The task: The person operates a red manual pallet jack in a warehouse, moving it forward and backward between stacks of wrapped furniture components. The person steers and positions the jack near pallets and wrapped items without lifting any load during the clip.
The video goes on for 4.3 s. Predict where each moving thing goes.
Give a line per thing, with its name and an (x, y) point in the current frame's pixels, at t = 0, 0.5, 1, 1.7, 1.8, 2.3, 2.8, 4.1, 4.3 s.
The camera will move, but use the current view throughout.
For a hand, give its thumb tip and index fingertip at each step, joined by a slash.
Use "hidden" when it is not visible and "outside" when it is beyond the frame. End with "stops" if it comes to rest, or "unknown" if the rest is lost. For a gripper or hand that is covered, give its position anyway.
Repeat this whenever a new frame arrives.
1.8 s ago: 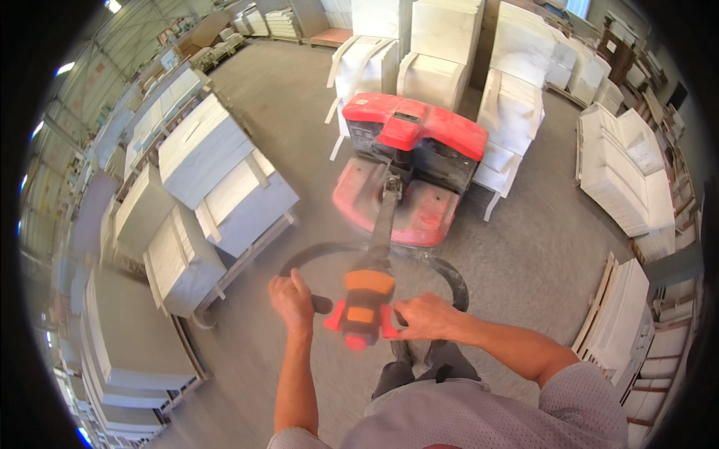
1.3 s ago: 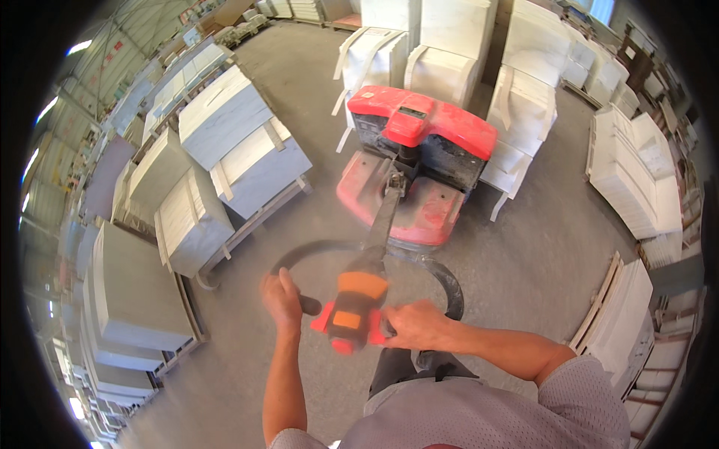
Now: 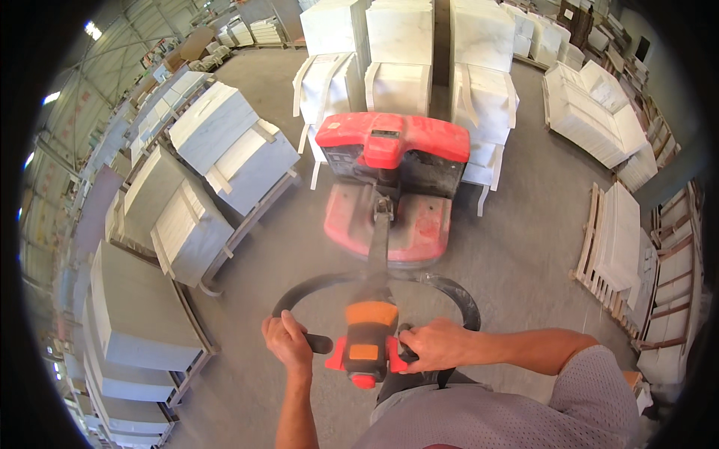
red pallet jack: (384, 186) (390, 183) (373, 159) (363, 182) (368, 182) (370, 198) (375, 213) stops
pallet load of strapped white marble slabs: (398, 76) (406, 66) (375, 41) (369, 52) (374, 55) (375, 84) (379, 113) (356, 140) (349, 148)
left hand: (283, 313)/(300, 332) (277, 324)/(296, 344) (277, 312)/(289, 334) (250, 323)/(249, 317) (254, 323)/(251, 313) (238, 294)/(242, 285) (236, 272)/(241, 267) (289, 206)/(291, 204) (310, 206)/(310, 202)
right hand: (404, 373)/(416, 344) (404, 393)/(416, 362) (415, 393)/(421, 356) (376, 388)/(409, 383) (369, 381)/(401, 383) (311, 353)/(342, 374) (280, 334)/(297, 352) (289, 260)/(295, 269) (310, 253)/(313, 259)

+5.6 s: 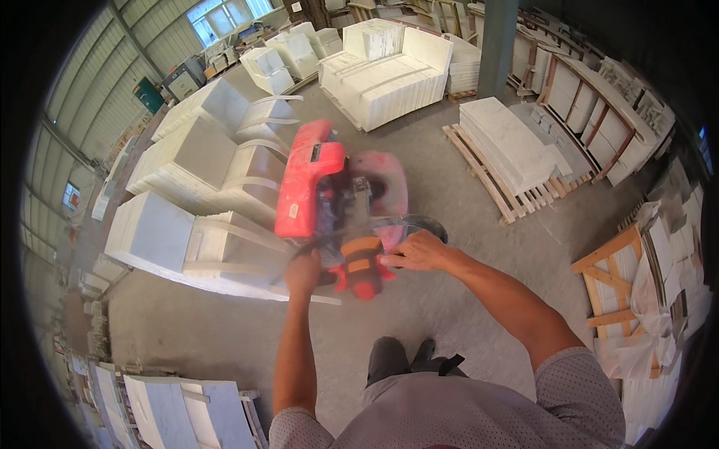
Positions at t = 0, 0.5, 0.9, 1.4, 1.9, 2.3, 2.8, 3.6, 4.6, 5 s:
red pallet jack: (343, 191) (324, 151) (331, 121) (332, 94) (312, 74) (318, 74) (317, 90) (310, 77) (299, 78) (289, 85)
pallet load of strapped white marble slabs: (234, 174) (226, 136) (239, 100) (250, 74) (233, 67) (249, 61) (249, 71) (248, 61) (258, 67) (252, 77)
left hand: (319, 251)/(314, 265) (312, 217)/(304, 240) (282, 206)/(277, 232) (286, 172)/(285, 198) (305, 128)/(303, 153) (295, 130)/(298, 146) (273, 155)/(269, 165) (288, 126)/(287, 133) (336, 97)/(335, 105) (347, 82)/(344, 91)
right hand: (386, 263)/(404, 263) (373, 202)/(387, 209) (355, 183)/(376, 196) (362, 130)/(380, 148) (374, 88)/(382, 100) (359, 76)/(384, 93) (348, 64)/(374, 82) (356, 45)/(374, 61) (353, 61)/(352, 67) (338, 70)/(338, 72)

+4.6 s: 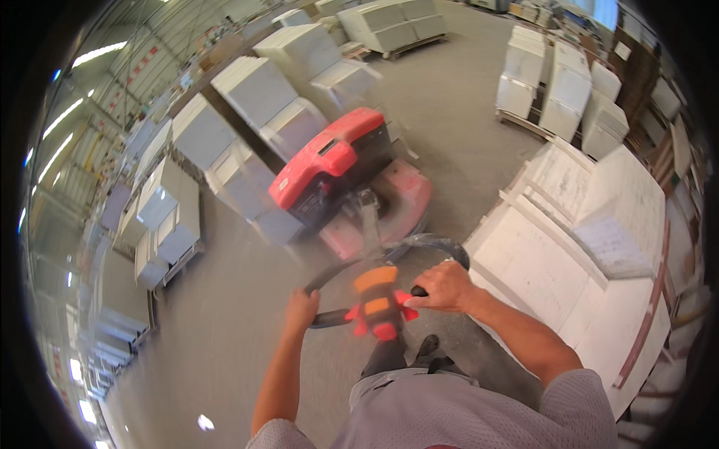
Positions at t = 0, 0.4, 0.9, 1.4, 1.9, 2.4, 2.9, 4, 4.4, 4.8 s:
red pallet jack: (355, 189) (351, 172) (355, 159) (375, 148) (385, 140) (383, 137) (388, 136) (382, 141) (378, 145) (377, 143)
pallet load of strapped white marble slabs: (285, 121) (292, 118) (302, 111) (331, 102) (352, 97) (352, 96) (362, 94) (360, 96) (353, 96) (352, 97)
left hand: (314, 293)/(308, 294) (374, 293)/(358, 291) (403, 265)/(384, 265) (399, 245)/(381, 244) (399, 227)/(384, 228) (400, 213)/(385, 215) (379, 214)/(367, 214) (367, 210)/(355, 210) (369, 197)/(357, 197) (378, 198)/(365, 198)
right hand: (406, 304)/(427, 289) (437, 244)/(452, 239) (447, 214)/(461, 208) (440, 192)/(453, 184) (434, 177)/(445, 174) (427, 167)/(438, 164) (411, 164)/(417, 166) (404, 160)/(406, 165) (392, 171)/(392, 175) (395, 168)/(397, 172)

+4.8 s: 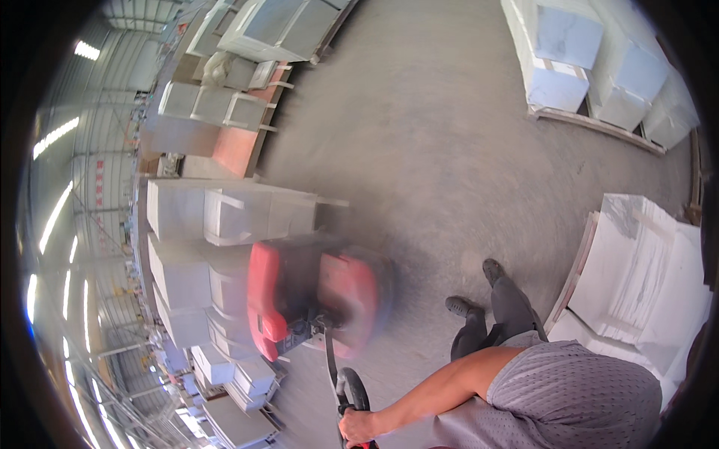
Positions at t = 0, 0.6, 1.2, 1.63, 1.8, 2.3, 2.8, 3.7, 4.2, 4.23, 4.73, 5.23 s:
red pallet jack: (308, 305) (285, 327) (278, 324) (256, 304) (248, 306) (232, 309) (232, 312) (246, 292) (244, 299) (243, 300) (231, 296) (219, 276)
pallet load of strapped white marble slabs: (216, 276) (208, 307) (211, 311) (199, 288) (196, 287) (188, 292) (191, 294) (201, 273) (202, 282) (202, 283) (197, 286) (186, 265)
left hand: (359, 435)/(347, 434) (363, 431)/(349, 431) (352, 391)/(342, 398) (322, 372)/(315, 379) (311, 371)/(305, 378) (272, 367)/(282, 368) (275, 373)/(286, 374) (260, 384)/(270, 384) (252, 373)/(264, 376) (252, 372)/(264, 374) (242, 347)/(251, 349) (225, 332)/(234, 336)
right hand: (351, 444)/(359, 430) (339, 415)/(350, 392) (326, 369)/(335, 346) (296, 348)/(304, 325) (286, 346)/(293, 325) (266, 343)/(276, 324) (262, 345)/(277, 331) (254, 360)/(265, 359) (251, 352)/(257, 354) (251, 350)/(256, 353) (243, 332)/(254, 324) (226, 320)/(229, 317)

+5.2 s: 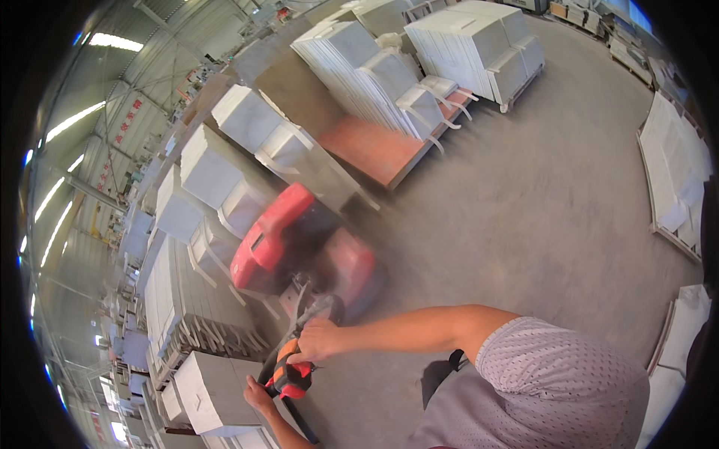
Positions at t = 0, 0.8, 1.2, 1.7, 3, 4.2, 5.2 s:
red pallet jack: (297, 260) (263, 244) (278, 226) (285, 214) (255, 179) (232, 164) (224, 159)
pallet load of strapped white marble slabs: (236, 200) (217, 197) (233, 174) (247, 166) (227, 148) (213, 140) (208, 140)
left hand: (247, 374)/(262, 386) (223, 318)/(233, 331) (212, 313)/(219, 327) (222, 299)/(228, 310) (216, 244)/(223, 255) (216, 207)/(220, 216) (214, 191)/(218, 199)
right hand: (294, 363)/(295, 356) (250, 299)/(270, 296) (241, 294)/(247, 297) (245, 279)/(257, 280) (238, 213)/(254, 215) (235, 180)/(250, 180) (235, 167)/(246, 164)

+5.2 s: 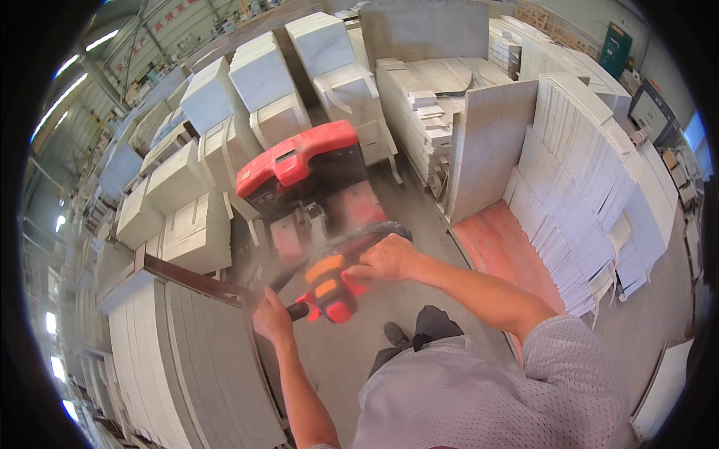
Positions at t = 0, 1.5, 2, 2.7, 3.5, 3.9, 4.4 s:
red pallet jack: (309, 198) (281, 129) (278, 109) (276, 98) (266, 94) stops
pallet load of strapped white marble slabs: (275, 112) (267, 70) (269, 57) (268, 52) (258, 52) stops
left hand: (267, 288)/(273, 299) (246, 192)/(250, 207) (234, 174)/(238, 187) (224, 160)/(229, 176) (220, 149)/(226, 164) stops
right hand: (352, 274)/(381, 269) (304, 170)/(326, 179) (285, 148)/(307, 155) (272, 132)/(298, 141) (277, 124)/(280, 124) (276, 123)/(275, 122) (276, 125)/(272, 128)

